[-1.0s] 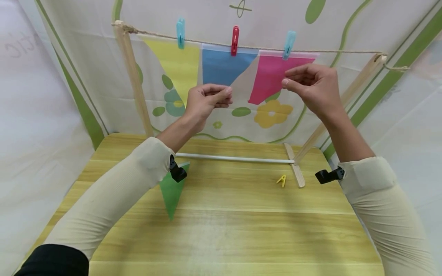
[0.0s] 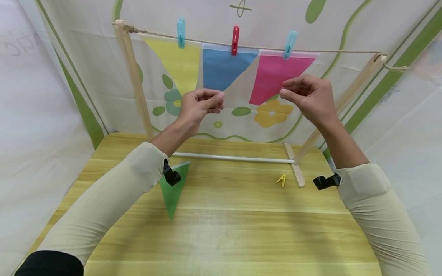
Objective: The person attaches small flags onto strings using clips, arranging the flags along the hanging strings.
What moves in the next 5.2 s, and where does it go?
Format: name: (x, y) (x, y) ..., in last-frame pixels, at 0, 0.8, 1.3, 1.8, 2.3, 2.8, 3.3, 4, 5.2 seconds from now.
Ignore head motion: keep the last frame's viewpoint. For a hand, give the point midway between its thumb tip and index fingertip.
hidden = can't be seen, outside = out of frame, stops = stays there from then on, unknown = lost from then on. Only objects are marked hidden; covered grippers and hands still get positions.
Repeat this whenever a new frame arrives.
left hand: (223, 94) (221, 98) (217, 103) (214, 106) (211, 111) (205, 117) (200, 119) (197, 121) (195, 130)
right hand: (283, 88) (284, 96) (282, 100) (280, 104) (278, 109) (277, 116) (277, 121) (276, 127) (276, 136)

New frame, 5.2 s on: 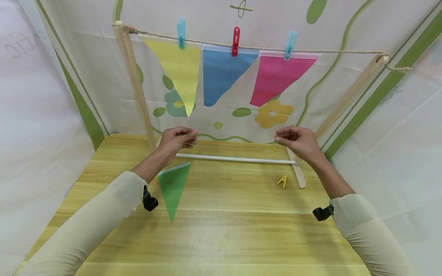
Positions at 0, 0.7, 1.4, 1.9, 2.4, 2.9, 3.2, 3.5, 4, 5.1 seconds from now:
green triangular flag: (173, 186) (173, 186) (173, 186) (173, 186) (173, 186) (173, 186) (173, 186) (173, 186) (177, 184) (182, 180)
left hand: (195, 131) (193, 136) (190, 142) (185, 147) (181, 150) (177, 157) (175, 161) (169, 166) (166, 168) (178, 164)
right hand: (277, 137) (277, 144) (278, 154) (277, 161) (279, 169) (283, 176) (285, 177) (285, 178) (283, 182) (274, 180)

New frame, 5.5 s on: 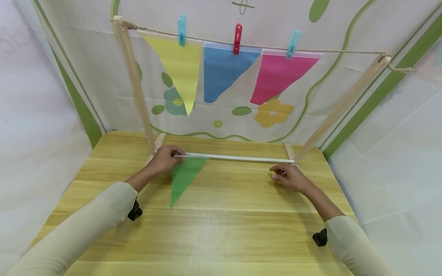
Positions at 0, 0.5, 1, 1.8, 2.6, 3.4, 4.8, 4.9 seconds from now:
green triangular flag: (185, 176) (194, 161) (209, 139) (229, 125) (242, 115) (248, 107) (270, 97) (272, 96)
yellow clothespin: (274, 175) (275, 161) (285, 141) (296, 118) (306, 101) (318, 85) (330, 55) (330, 52)
left hand: (184, 158) (196, 146) (205, 127) (224, 111) (236, 100) (242, 92) (266, 80) (268, 79)
right hand: (272, 174) (274, 161) (283, 138) (294, 113) (304, 96) (319, 77) (334, 43) (333, 41)

